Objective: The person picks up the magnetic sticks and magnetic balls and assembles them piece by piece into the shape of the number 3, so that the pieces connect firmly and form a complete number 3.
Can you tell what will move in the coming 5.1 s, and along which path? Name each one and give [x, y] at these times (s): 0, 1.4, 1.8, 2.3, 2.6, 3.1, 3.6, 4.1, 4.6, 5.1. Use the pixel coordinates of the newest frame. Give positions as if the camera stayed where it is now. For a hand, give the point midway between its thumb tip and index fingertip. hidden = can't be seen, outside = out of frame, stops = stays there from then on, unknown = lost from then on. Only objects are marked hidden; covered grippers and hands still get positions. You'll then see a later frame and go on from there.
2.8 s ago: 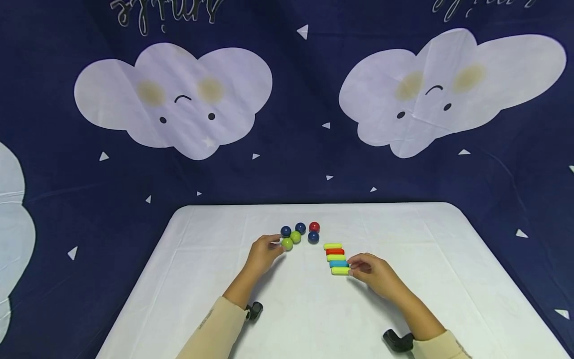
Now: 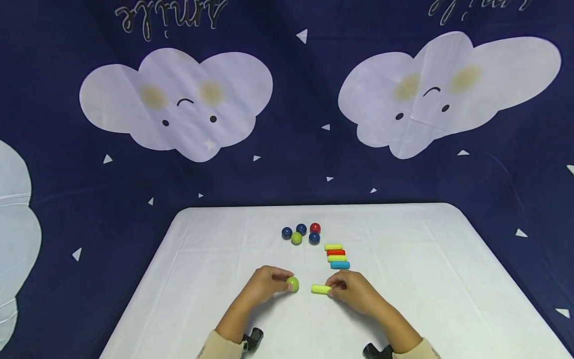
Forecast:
right hand: [328, 291] [321, 287] [325, 273] [326, 255] [324, 247] [320, 239] [316, 237] stops

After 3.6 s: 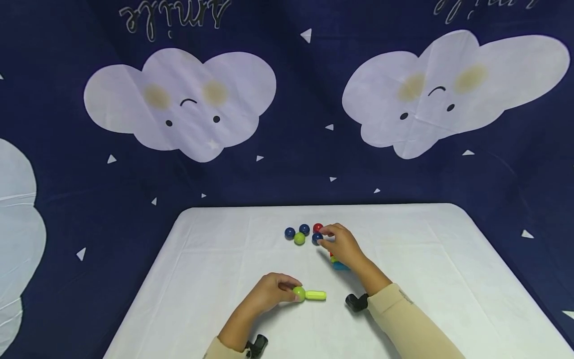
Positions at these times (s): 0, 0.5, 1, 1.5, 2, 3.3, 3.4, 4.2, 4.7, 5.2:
dark blue magnetic ball: [317, 238] [318, 238] [317, 239] [317, 243] [317, 250] [326, 275] [328, 277] [332, 290] stops
right hand: [320, 237] [318, 236] [318, 236] [318, 240] [317, 248] [328, 274] [328, 276] [334, 289] stops

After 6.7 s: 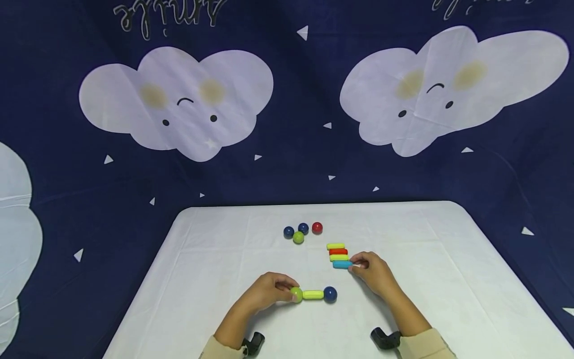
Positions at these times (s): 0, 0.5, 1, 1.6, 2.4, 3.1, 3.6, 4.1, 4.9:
light blue magnetic stick: [343, 264] [343, 265] [342, 268] [339, 269] [332, 274] [327, 276] [327, 278] stops
left hand: [298, 295] [299, 295] [298, 295] [299, 295] [299, 294] [299, 294] [297, 296] [295, 298] [292, 268]
right hand: [352, 266] [351, 268] [350, 267] [345, 265] [334, 265] [329, 271] [329, 278] [328, 287] [327, 290]

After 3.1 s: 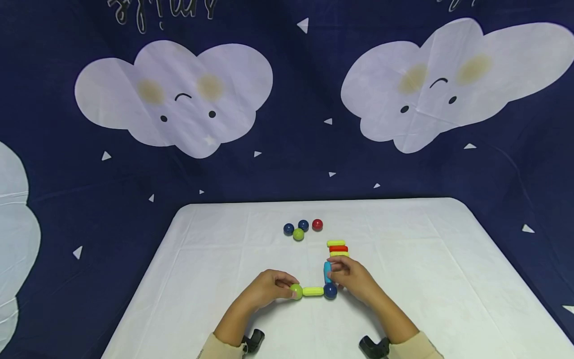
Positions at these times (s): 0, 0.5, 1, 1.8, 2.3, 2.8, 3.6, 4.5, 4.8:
green magnetic ball: [296, 291] [295, 295] [293, 297] [290, 304] stops
yellow magnetic stick: [313, 291] [312, 294] [310, 296] [307, 304] stops
green magnetic ball: [299, 234] [299, 234] [299, 234] [299, 234] [299, 234] [299, 234] [299, 235] [308, 250] [315, 258]
left hand: [298, 292] [297, 294] [294, 296] [292, 266] [290, 242] [294, 236] [298, 235] [310, 249] [317, 257]
right hand: [329, 269] [330, 276] [328, 285] [327, 287] stops

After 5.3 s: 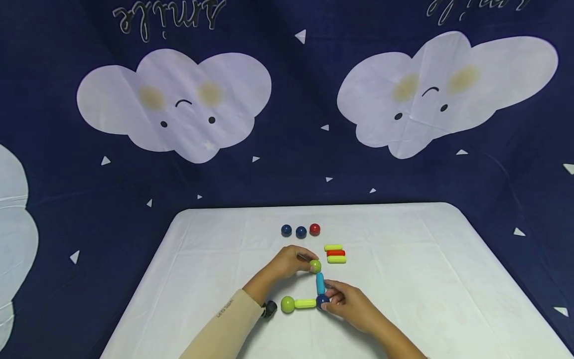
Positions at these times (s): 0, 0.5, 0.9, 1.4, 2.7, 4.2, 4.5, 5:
left hand: [318, 266] [318, 268] [320, 269] [319, 271] [320, 275] [313, 281] [304, 297] [291, 315]
right hand: [323, 294] [323, 296] [323, 297] [324, 295] [343, 261] [335, 265] stops

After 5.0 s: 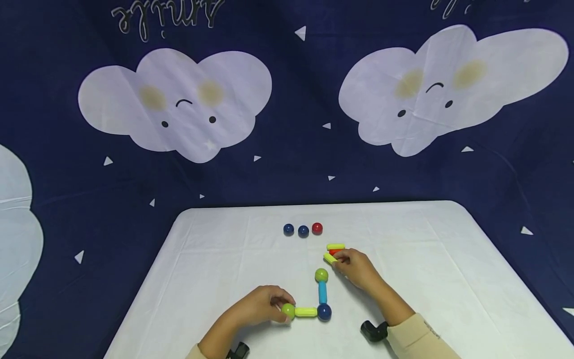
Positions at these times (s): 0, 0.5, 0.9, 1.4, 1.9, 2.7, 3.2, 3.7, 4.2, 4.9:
yellow magnetic stick: [331, 259] [325, 260] [322, 258] [320, 258] [319, 260] [319, 262] stops
left hand: [293, 315] [292, 315] [292, 315] [292, 315] [291, 316] [292, 319] [292, 296] [290, 255] [302, 233] [316, 224]
right hand: [335, 263] [330, 263] [326, 261] [323, 262] [323, 265] [322, 266] [322, 267] stops

